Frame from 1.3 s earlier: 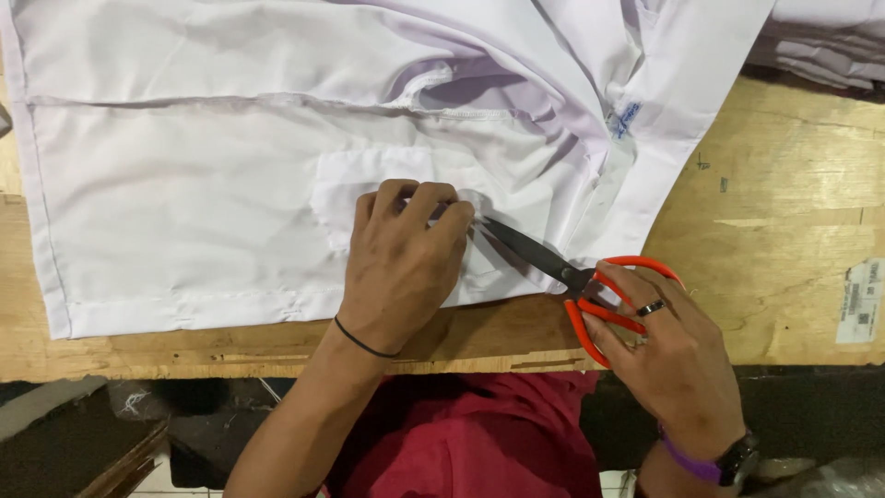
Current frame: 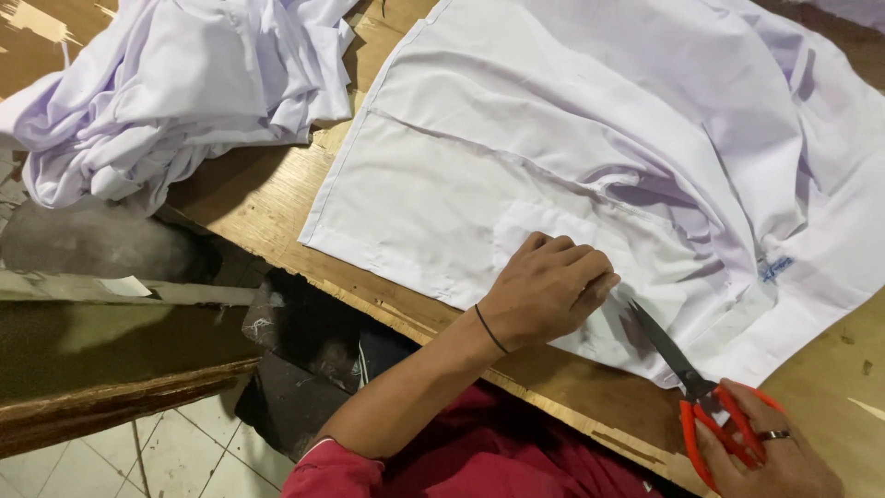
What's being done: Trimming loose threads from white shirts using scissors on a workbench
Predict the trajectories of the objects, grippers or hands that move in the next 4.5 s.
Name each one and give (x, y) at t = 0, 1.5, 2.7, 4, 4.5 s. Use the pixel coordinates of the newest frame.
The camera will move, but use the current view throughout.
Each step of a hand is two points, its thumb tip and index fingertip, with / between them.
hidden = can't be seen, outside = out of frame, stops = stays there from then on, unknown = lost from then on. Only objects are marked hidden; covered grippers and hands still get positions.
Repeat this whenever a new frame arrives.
red-handled scissors: (696, 387) (749, 392) (756, 388) (743, 383) (740, 388)
left hand: (610, 276)/(596, 280) (393, 338)/(386, 340) (393, 299)/(400, 264) (401, 308)/(354, 249) (341, 288)/(297, 245)
right hand: (698, 420)/(727, 382) (740, 428)/(781, 391) (743, 412)/(776, 377) (704, 391)/(759, 367) (697, 395)/(759, 374)

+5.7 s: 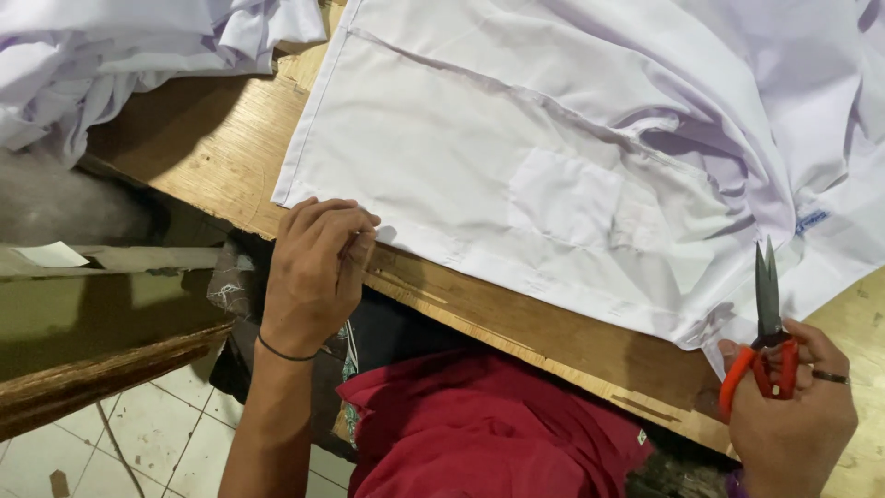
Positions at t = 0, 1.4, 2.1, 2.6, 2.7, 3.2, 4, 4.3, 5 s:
red-handled scissors: (769, 336) (721, 384) (746, 408) (744, 413) (743, 413) (745, 405) (808, 403) outside outside
white shirt with pocket badge: (588, 97) (591, 113) (599, 147) (621, 149) (626, 148) (613, 145) (612, 143) (615, 146) (595, 59)
left hand: (374, 234)/(374, 229) (292, 263)/(323, 240) (389, 235)/(404, 216) (588, 4)/outside outside outside (347, 329)/(355, 286) (308, 246)/(324, 245) outside
right hand: (718, 347)/(793, 325) (726, 392)/(738, 350) (756, 422)/(764, 377) (747, 429)/(767, 378) (739, 427)/(764, 381) (733, 415)/(764, 372) (807, 407)/(825, 381) outside outside

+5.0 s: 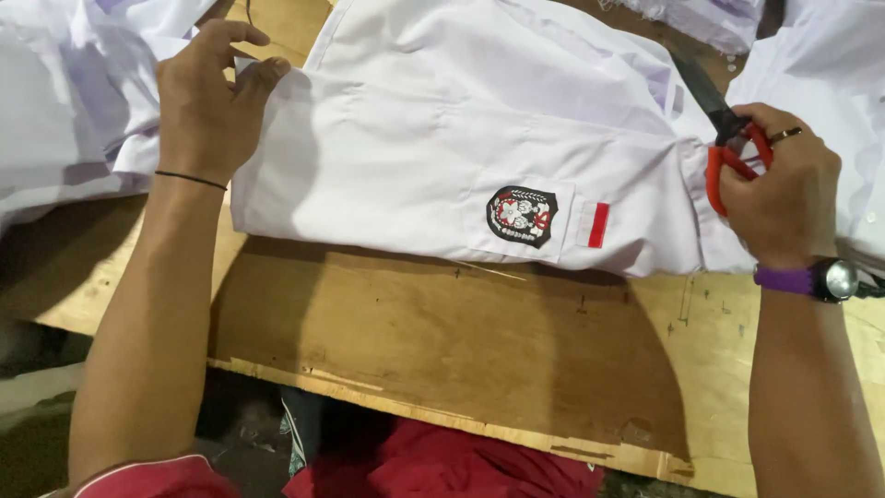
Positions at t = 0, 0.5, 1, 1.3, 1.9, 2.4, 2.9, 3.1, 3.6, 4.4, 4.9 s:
red-handled scissors: (729, 127) (687, 143) (663, 152) (663, 153) (660, 153) (657, 255) (613, 349) (607, 357) (582, 366) (682, 314) (592, 297)
white shirt with pocket badge: (484, 145) (475, 152) (490, 161) (487, 157) (496, 148) (499, 195) (503, 238) (494, 239) (517, 226) (505, 198) (439, 198)
left hand: (277, 61)/(260, 46) (291, 76)/(284, 80) (391, 129)/(400, 101) (561, 245)/(564, 168) (544, 245)/(539, 173) (451, 211)/(457, 160) (470, 152)/(424, 73) (402, 73)/(330, 20) outside (440, 347)/(395, 298) (297, 309)/(267, 242)
right hand: (728, 157)/(736, 114) (691, 171)/(691, 134) (666, 173)/(665, 139) (669, 175)/(668, 138) (663, 176)/(669, 140) (650, 290)/(662, 244) (606, 380)/(619, 341) (598, 385)/(614, 344) (569, 386)/(590, 348) (646, 334)/(675, 305) (578, 322)/(600, 292)

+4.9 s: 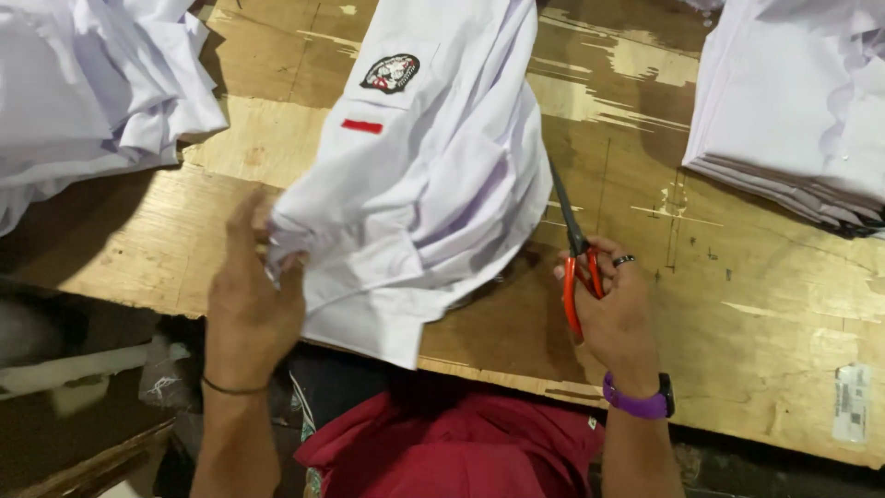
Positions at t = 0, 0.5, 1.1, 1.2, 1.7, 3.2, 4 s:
red-handled scissors: (577, 245) (664, 248) (680, 256) (680, 256) (680, 256) (681, 256) (672, 146)
white shirt with pocket badge: (422, 152) (361, 151) (363, 189) (369, 193) (390, 180) (387, 192) (419, 168)
left hand: (293, 263)/(261, 196) (419, 295)/(413, 268) (406, 336)/(414, 329) (384, 338)/(393, 326) (327, 285)/(330, 279) (590, 82)/(587, 84) (606, 24)/(604, 32)
right hand: (564, 270)/(585, 240) (660, 278)/(682, 243) (517, 285)/(541, 214) (488, 242)/(472, 209) (621, 200)/(600, 200) (692, 291)/(709, 254) (663, 191)/(688, 156)

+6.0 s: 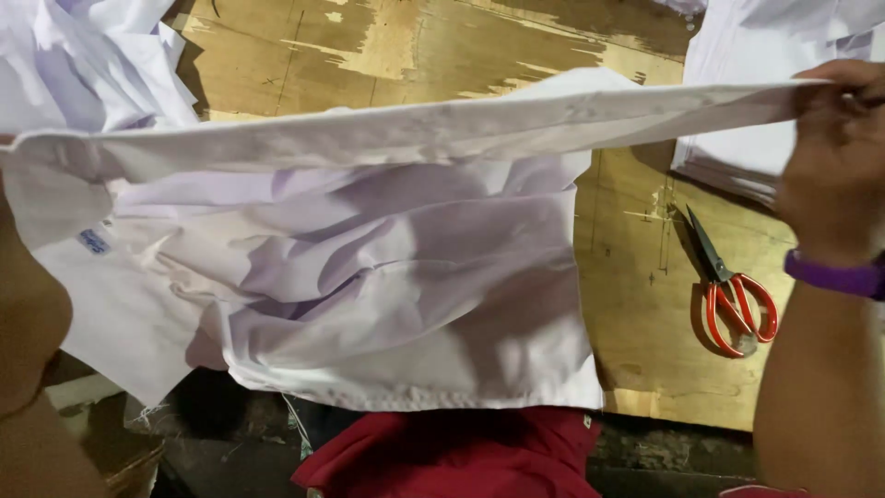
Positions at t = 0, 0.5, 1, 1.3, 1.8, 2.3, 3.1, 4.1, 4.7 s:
white shirt with pocket badge: (366, 242) (400, 194) (394, 193) (389, 191) (396, 204) (397, 207) (419, 224) (412, 243) (420, 222)
right hand: (812, 97)/(811, 77) outside (661, 61)/(666, 56) (595, 212)/(597, 207) (631, 192)/(639, 197) (652, 262)/(658, 250) (695, 270)/(718, 256) (515, 411)/(502, 395) (559, 292)/(569, 235)

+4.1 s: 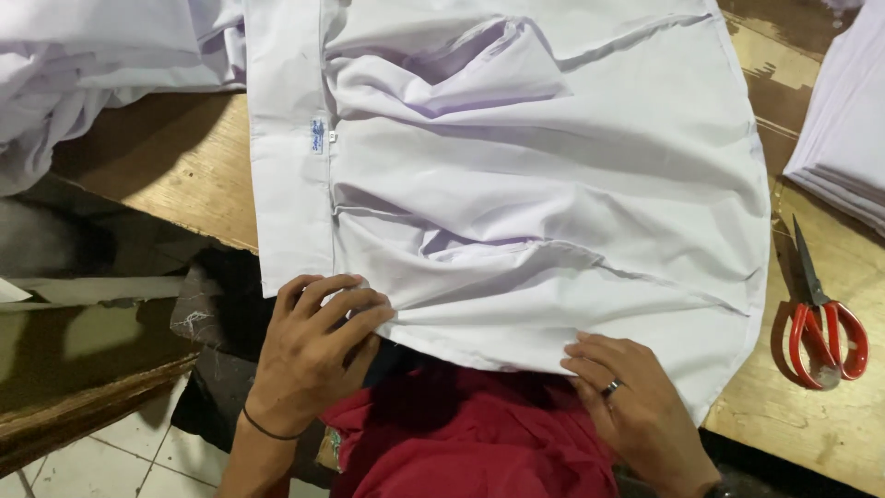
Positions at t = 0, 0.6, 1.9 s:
white shirt with pocket badge: (505, 187) (509, 172) (528, 149)
left hand: (371, 323)/(390, 311) (440, 195)/(436, 133) (396, 221)/(402, 165)
right hand: (571, 381)/(562, 362) (638, 272)/(659, 217) (664, 352)/(676, 305)

